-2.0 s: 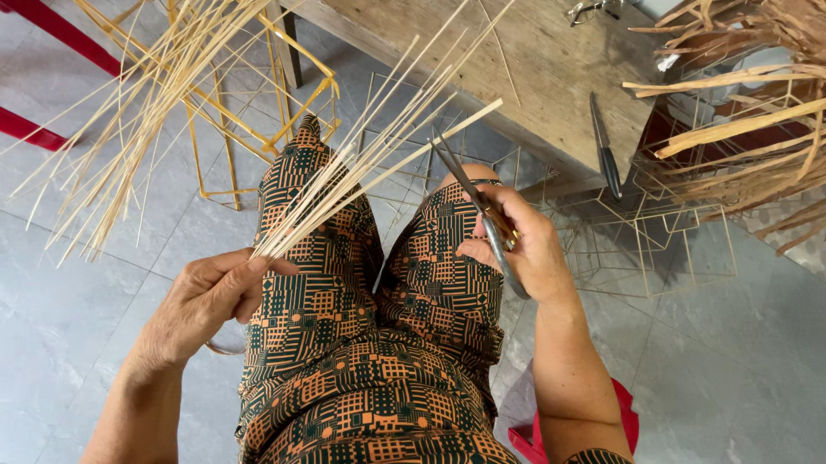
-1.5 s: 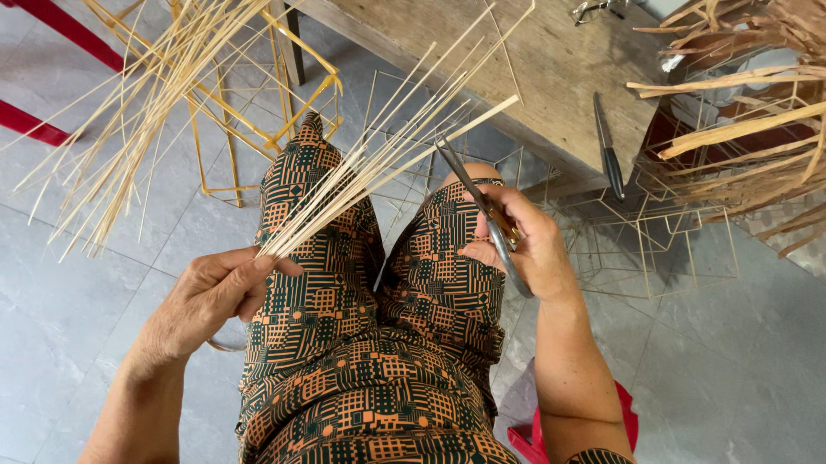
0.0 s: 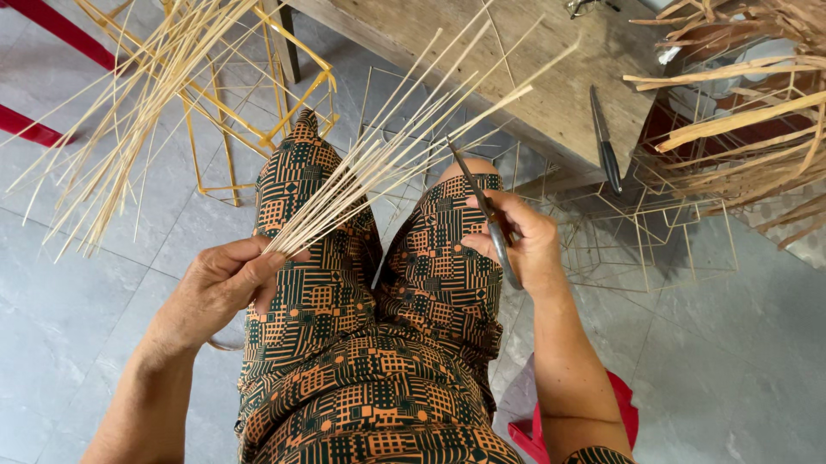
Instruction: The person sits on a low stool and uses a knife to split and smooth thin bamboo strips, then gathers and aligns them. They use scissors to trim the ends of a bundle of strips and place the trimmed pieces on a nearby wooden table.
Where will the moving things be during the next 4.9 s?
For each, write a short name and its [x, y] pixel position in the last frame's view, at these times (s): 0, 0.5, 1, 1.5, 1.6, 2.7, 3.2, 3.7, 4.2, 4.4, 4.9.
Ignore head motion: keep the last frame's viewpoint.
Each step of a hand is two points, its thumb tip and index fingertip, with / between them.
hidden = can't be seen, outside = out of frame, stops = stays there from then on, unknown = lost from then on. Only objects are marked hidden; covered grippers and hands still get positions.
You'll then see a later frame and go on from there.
bundle of thin bamboo strips: [377, 168] [388, 178] [376, 165] [357, 157] [357, 158] [379, 162] [369, 161] [370, 169] [359, 159] [345, 127] [303, 126]
metal scissors: [488, 213] [486, 209] [499, 213] [485, 216] [486, 219] [473, 208] [496, 209] [499, 178] [546, 143] [538, 134] [536, 81]
left hand: [275, 256]/[303, 258] [283, 267]/[307, 266] [278, 259]/[299, 261] [276, 257]/[298, 251] [277, 256]/[300, 251] [294, 259]/[317, 252] [290, 252]/[311, 250] [287, 258]/[310, 258] [289, 251]/[311, 252] [288, 245]/[314, 247] [276, 239]/[300, 229]
right hand: [463, 243]/[477, 196] [457, 241]/[474, 190] [469, 235]/[487, 203] [459, 248]/[469, 200] [458, 248]/[468, 201] [447, 230]/[461, 190] [463, 227]/[480, 195] [469, 209]/[482, 171] [516, 163]/[517, 147] [520, 140]/[523, 135] [531, 96]/[551, 69]

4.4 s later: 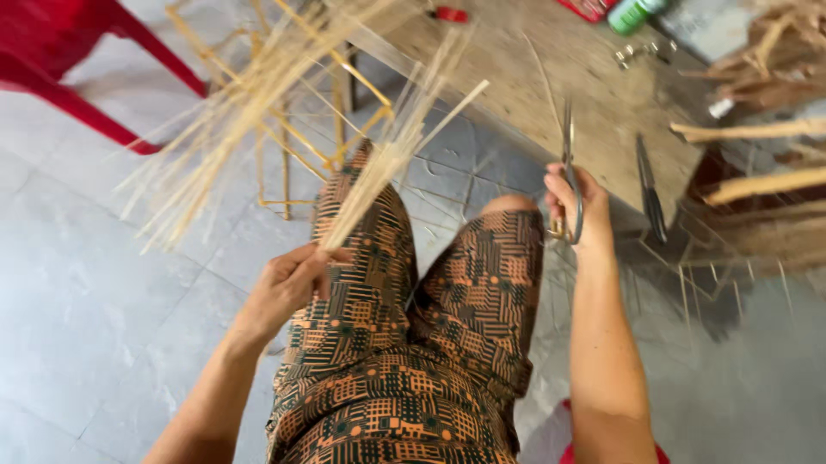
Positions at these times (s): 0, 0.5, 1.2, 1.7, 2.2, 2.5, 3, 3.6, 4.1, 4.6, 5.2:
bundle of thin bamboo strips: [387, 155] [349, 151] [304, 92] [405, 152] [400, 143] [293, 117] [416, 116] [536, 51] [538, 65] [558, 124] [558, 124]
metal scissors: [568, 174] [570, 124] [573, 137] stops
left hand: [323, 258]/[346, 262] [313, 252]/[335, 244] [335, 189]/[356, 175] [420, 249]/[432, 254] [416, 250]/[432, 256] [381, 226]/[401, 224] [446, 230]/[461, 222] [391, 251]/[399, 239] [392, 254]/[401, 243] [400, 251]/[410, 241] [408, 248]/[418, 239]
right hand: [550, 179]/[553, 174] [563, 138]/[585, 114] [443, 228]/[425, 213] [423, 265]/[415, 289] [430, 276]/[414, 298] [459, 256]/[427, 249] [454, 254]/[442, 241] [550, 129]/[550, 126] [554, 159]/[560, 145] [465, 254]/[460, 253] [428, 250]/[420, 250]

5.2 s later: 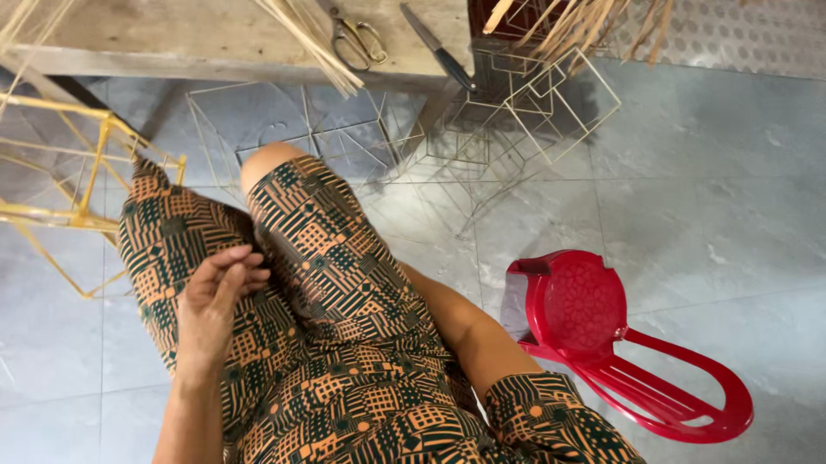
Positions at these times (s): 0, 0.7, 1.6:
metal scissors: [348, 31] [348, 31] [328, 16]
left hand: [238, 269]/[246, 252] [237, 231]/[245, 219] [258, 183]/[266, 176]
right hand: [302, 239]/[297, 244] [406, 100]/[400, 96] [339, 47]/[346, 6]

